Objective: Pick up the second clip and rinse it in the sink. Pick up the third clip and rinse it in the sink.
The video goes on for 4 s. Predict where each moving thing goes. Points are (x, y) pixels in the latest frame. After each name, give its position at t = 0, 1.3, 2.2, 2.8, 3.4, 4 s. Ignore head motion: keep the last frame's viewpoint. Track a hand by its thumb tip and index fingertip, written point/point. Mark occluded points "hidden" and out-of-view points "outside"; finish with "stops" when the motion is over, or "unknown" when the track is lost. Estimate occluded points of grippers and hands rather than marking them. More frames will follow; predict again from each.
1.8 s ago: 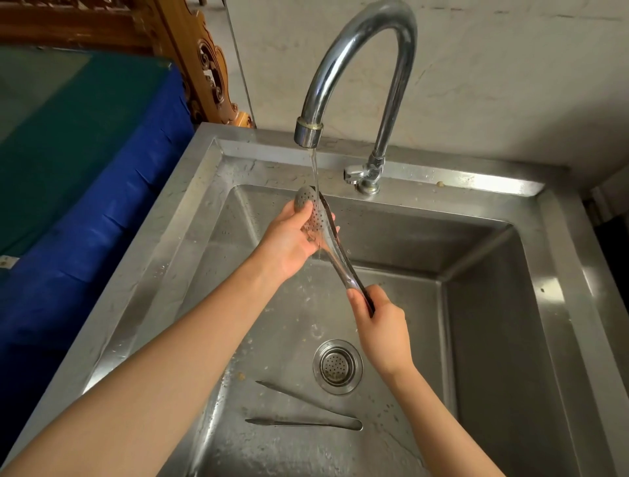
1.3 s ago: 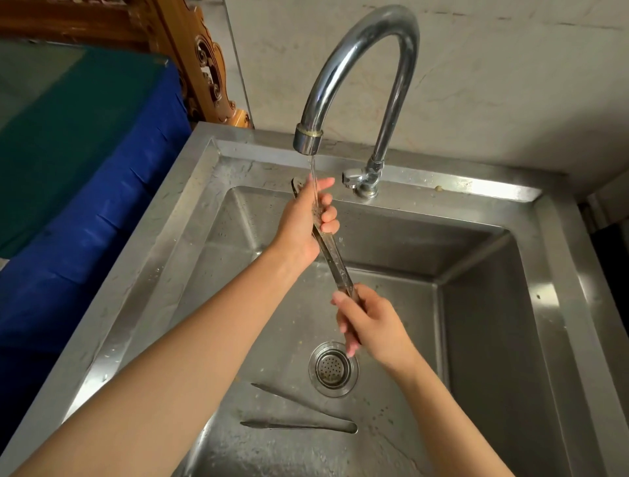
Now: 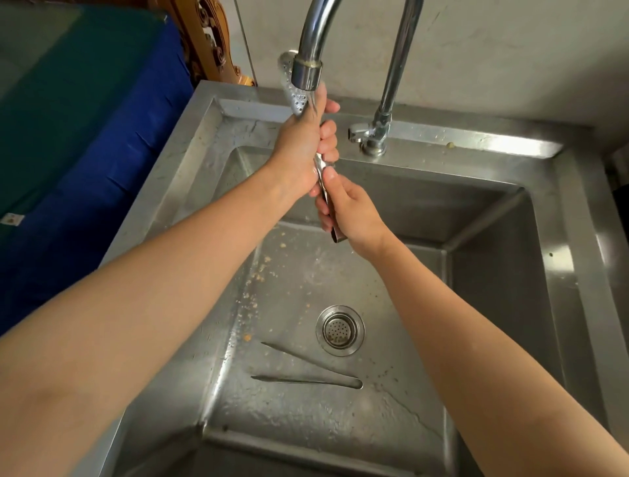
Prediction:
perforated steel tongs: (314, 152) (247, 270) (301, 217) (315, 227) (341, 239) (320, 219)
perforated steel tongs: (310, 372) (303, 368) (334, 183) (328, 193) (368, 199) (332, 200)
left hand: (322, 86)/(334, 115) (259, 223)/(250, 249) (294, 152)/(309, 170) (297, 165)/(327, 180) (314, 185)/(333, 199) (319, 178)/(342, 189)
right hand: (325, 168)/(315, 199) (319, 378)/(317, 358) (347, 210)/(344, 235) (354, 218)/(333, 229) (365, 235)/(371, 251) (345, 277)/(355, 223)

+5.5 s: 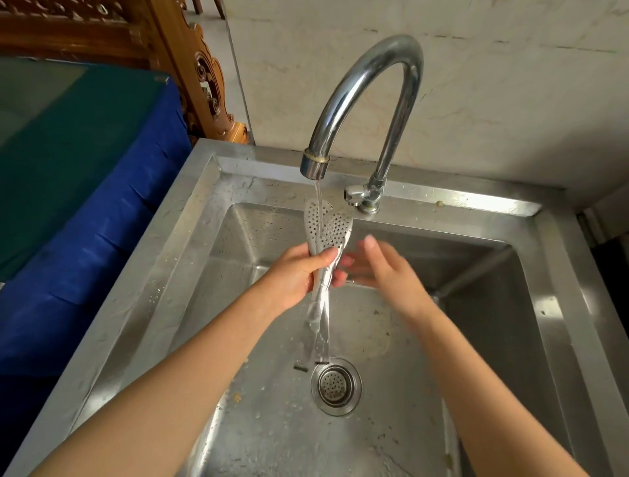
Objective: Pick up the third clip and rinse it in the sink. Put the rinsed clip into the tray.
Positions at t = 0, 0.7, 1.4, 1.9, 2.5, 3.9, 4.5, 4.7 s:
perforated steel tongs: (319, 285) (288, 286) (305, 281) (321, 260) (303, 280) hidden hidden hidden
perforated steel tongs: (322, 280) (293, 281) (309, 277) (324, 259) (307, 278) outside hidden outside
left hand: (338, 251)/(346, 247) (300, 233)/(309, 263) (324, 223)/(327, 252) (328, 201)/(336, 220) (311, 229)/(317, 243) outside unknown
right hand: (359, 238)/(347, 245) (291, 215)/(294, 204) (371, 199)/(363, 213) (352, 191)/(351, 218) (354, 214)/(348, 243) outside unknown

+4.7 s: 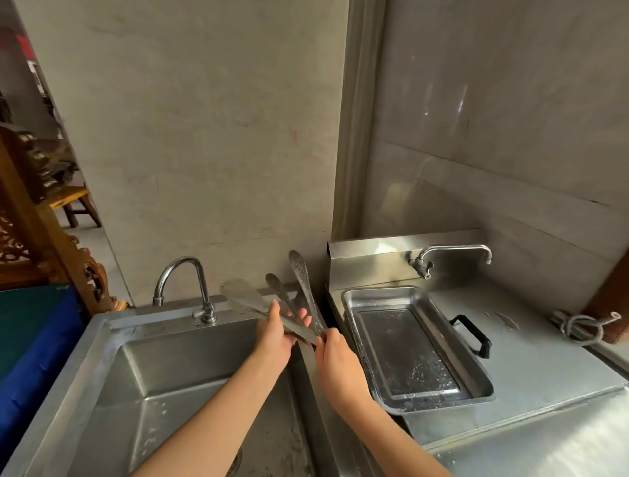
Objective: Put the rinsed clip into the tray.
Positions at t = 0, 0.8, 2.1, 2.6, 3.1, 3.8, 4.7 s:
perforated steel tongs: (307, 310) (354, 331) (431, 338) (432, 345) (437, 346) stops
perforated steel tongs: (275, 315) (255, 255) (364, 333) (374, 337) (388, 341) (391, 350) (383, 355)
left hand: (280, 301)/(290, 306) (269, 247)/(254, 254) (368, 329)/(371, 327) (380, 337)/(381, 330) (393, 343)/(391, 332) (360, 346)/(350, 333) (349, 347)/(344, 338)
right hand: (316, 335)/(320, 345) (383, 344)/(378, 338) (435, 358)/(442, 356) (445, 370)/(449, 365) (406, 341)/(413, 346) (399, 363)/(406, 362) (389, 378)/(406, 377)

